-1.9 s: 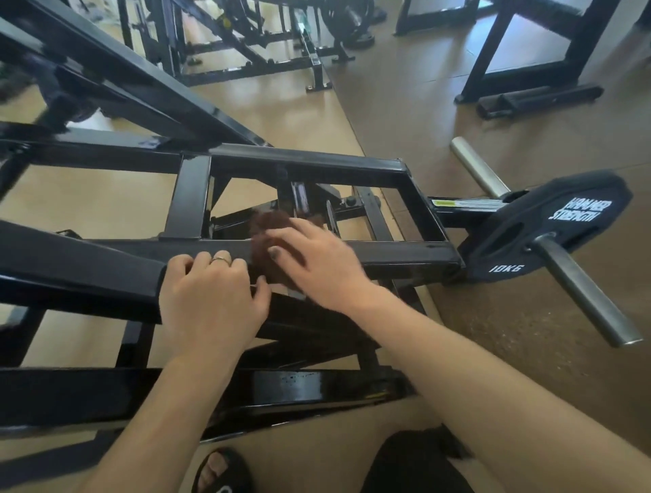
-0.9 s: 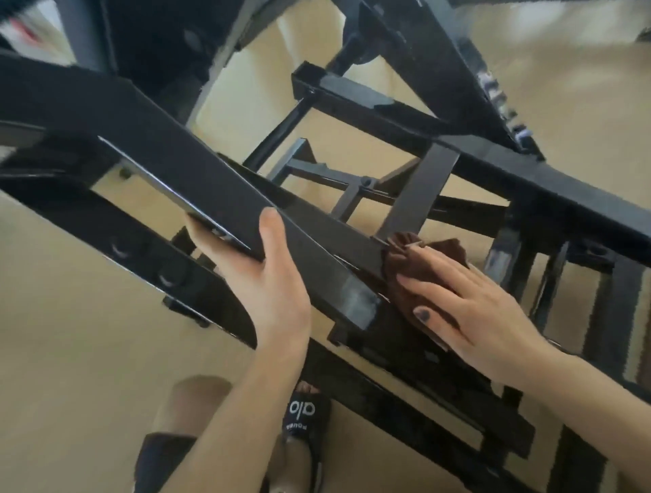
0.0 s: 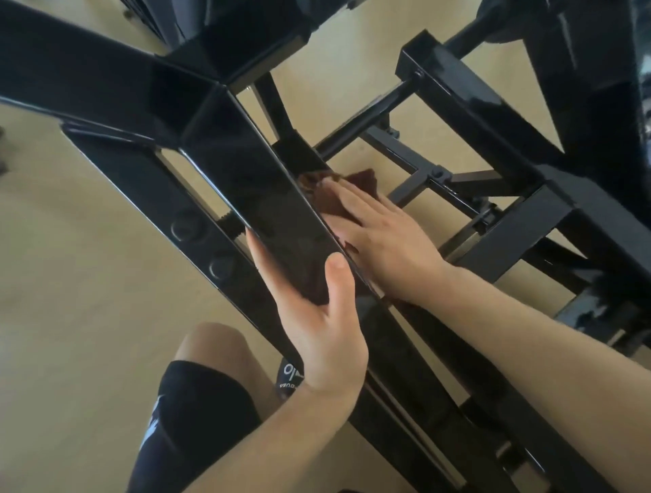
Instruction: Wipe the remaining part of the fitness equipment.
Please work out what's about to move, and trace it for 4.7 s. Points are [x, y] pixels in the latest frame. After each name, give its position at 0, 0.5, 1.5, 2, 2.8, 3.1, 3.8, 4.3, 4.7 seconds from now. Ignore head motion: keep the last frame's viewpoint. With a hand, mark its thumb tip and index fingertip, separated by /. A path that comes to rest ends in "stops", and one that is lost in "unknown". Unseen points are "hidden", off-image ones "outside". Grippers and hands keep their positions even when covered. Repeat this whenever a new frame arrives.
dark brown cloth: [338, 195] [312, 163] [456, 335] [509, 390] [593, 465] outside outside outside outside
right hand: [337, 238]/[318, 217] [314, 207]/[299, 181] [458, 355]/[449, 309] [502, 398]/[518, 363] [556, 462]/[574, 437] outside outside/[642, 492] outside outside

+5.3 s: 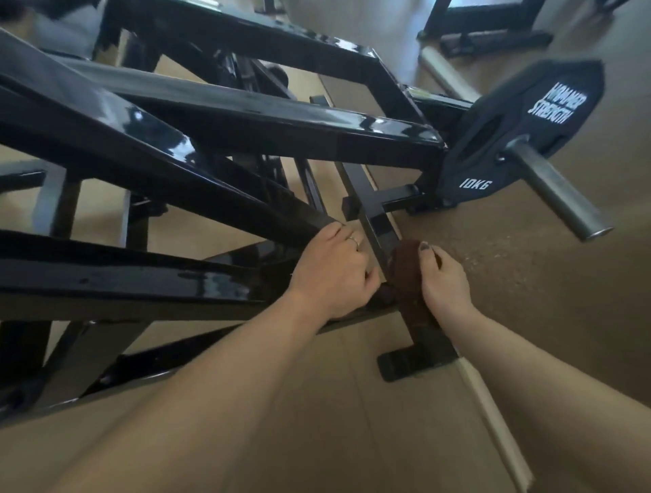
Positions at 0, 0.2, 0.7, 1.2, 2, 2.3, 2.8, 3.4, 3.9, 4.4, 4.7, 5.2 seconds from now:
dark brown cloth: [409, 278] [396, 271] [366, 210] [389, 255] [374, 223] [378, 228] [365, 188] [376, 214] [418, 292] [401, 265] [421, 301] [403, 261]
left hand: [376, 264]/[354, 262] [374, 263]/[357, 268] [373, 260]/[356, 274] [374, 260]/[357, 276] [373, 261]/[355, 276] [372, 261]/[357, 274] [371, 261]/[354, 274] [371, 262]/[354, 275] [373, 262]/[353, 271] stops
right hand: [426, 241]/[413, 244] [400, 252]/[395, 251] [356, 219]/[356, 206] [389, 264]/[385, 249] [372, 226]/[372, 213] [376, 230]/[377, 214] [364, 183]/[369, 176] [377, 210]/[380, 200] [416, 297]/[414, 275] [399, 263]/[400, 245] [419, 308]/[418, 284] [400, 262]/[400, 243]

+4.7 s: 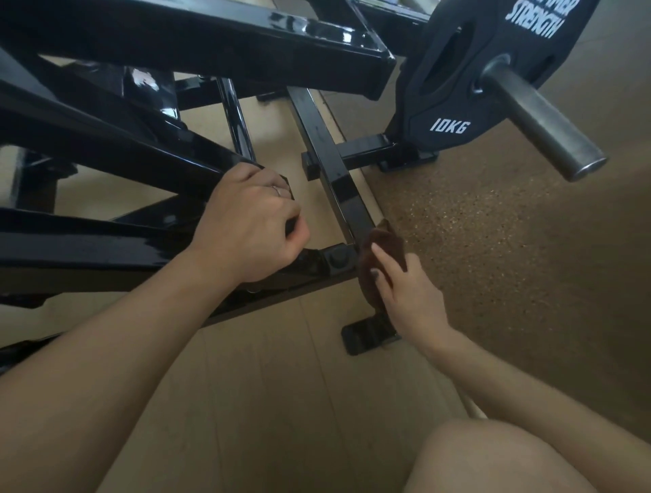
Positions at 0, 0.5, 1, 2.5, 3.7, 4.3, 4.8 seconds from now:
dark brown cloth: [380, 262] [361, 218] [353, 219] [308, 259] [12, 171] [88, 221] outside
left hand: [301, 212]/[285, 223] [302, 211]/[287, 223] [301, 211]/[283, 227] [182, 274]/[154, 219] outside outside outside
right hand: [377, 270]/[377, 243] [356, 218]/[359, 198] [357, 214]/[350, 212] [339, 205]/[312, 214] outside [70, 183]/[121, 186] outside

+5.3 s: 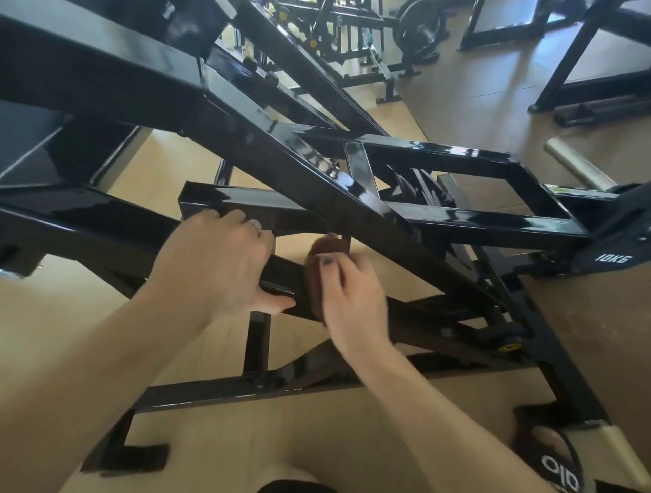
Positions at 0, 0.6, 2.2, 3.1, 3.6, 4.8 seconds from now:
dark brown cloth: [322, 268] [383, 291] [406, 320] [332, 274] [392, 290] [227, 245]
left hand: [308, 293]/[263, 248] [301, 291]/[256, 251] [303, 296]/[253, 255] [297, 296]/[248, 262] [234, 280]/[177, 219] [173, 250]/[156, 216]
right hand: [331, 258]/[325, 258] [386, 280]/[375, 279] [395, 314]/[415, 304] [329, 271]/[327, 267] [392, 285]/[389, 278] [211, 287]/[215, 237]

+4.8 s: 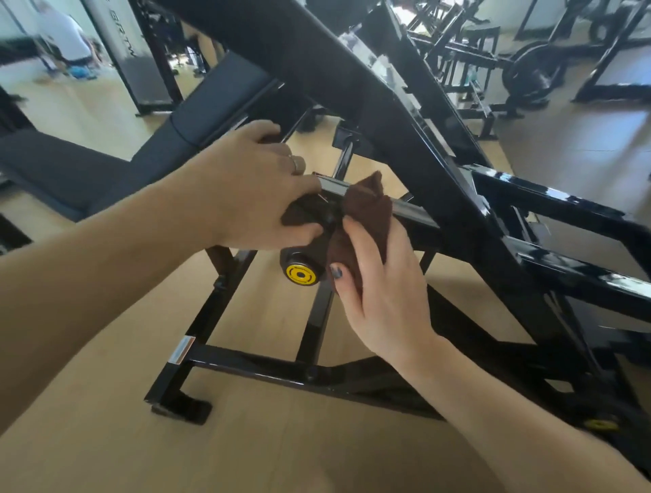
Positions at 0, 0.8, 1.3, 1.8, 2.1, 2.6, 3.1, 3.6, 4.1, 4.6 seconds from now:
dark brown cloth: [361, 228] [360, 227] [402, 301] [364, 263] [344, 239] [267, 162] [266, 153] [264, 127] [243, 125] [269, 160]
left hand: [326, 219]/[304, 190] [296, 158]/[280, 180] [295, 158]/[280, 181] [207, 134]/[234, 134] [205, 121]/[237, 119] [205, 131]/[241, 125] [198, 131]/[237, 121] [197, 136]/[234, 124] [199, 138]/[239, 143] [200, 132]/[241, 136]
right hand: [338, 260]/[352, 218] [336, 249]/[343, 216] [399, 320]/[389, 297] [360, 284]/[340, 260] [338, 272]/[321, 237] [258, 166]/[246, 131] [266, 149]/[245, 124] [279, 97]/[273, 103] [248, 97]/[241, 86] [263, 197]/[255, 158]

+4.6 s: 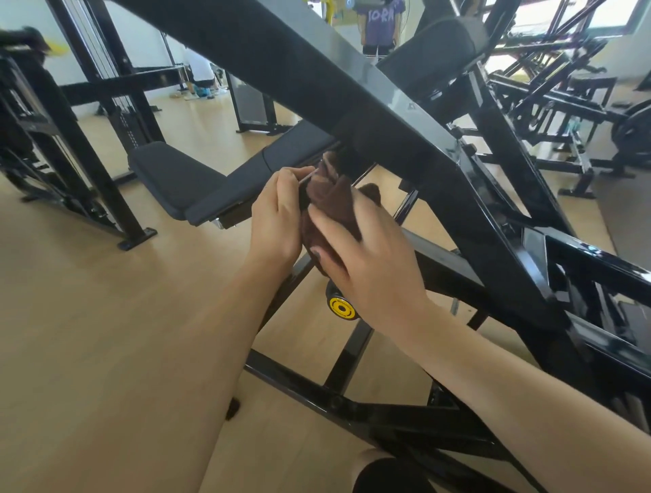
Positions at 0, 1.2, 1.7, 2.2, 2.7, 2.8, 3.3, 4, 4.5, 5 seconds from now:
dark brown cloth: [334, 206] [344, 213] [349, 206] [352, 278] [445, 391] [458, 407] [454, 417] [483, 449] [423, 420] [459, 430]
left hand: [283, 175]/[316, 181] [284, 178]/[313, 171] [281, 181]/[313, 171] [282, 172]/[313, 167] [356, 358]/[362, 343] [388, 396]/[393, 377] [401, 395]/[397, 395] [478, 425]/[469, 401] [422, 390]/[428, 402] [457, 394]/[468, 395]
right hand: [323, 237]/[323, 203] [335, 223]/[334, 192] [337, 211]/[341, 197] [357, 298]/[345, 280] [431, 398]/[425, 387] [458, 424]/[438, 402] [432, 438]/[424, 419] [533, 431]/[520, 407] [539, 436]/[530, 405] [537, 435]/[528, 403]

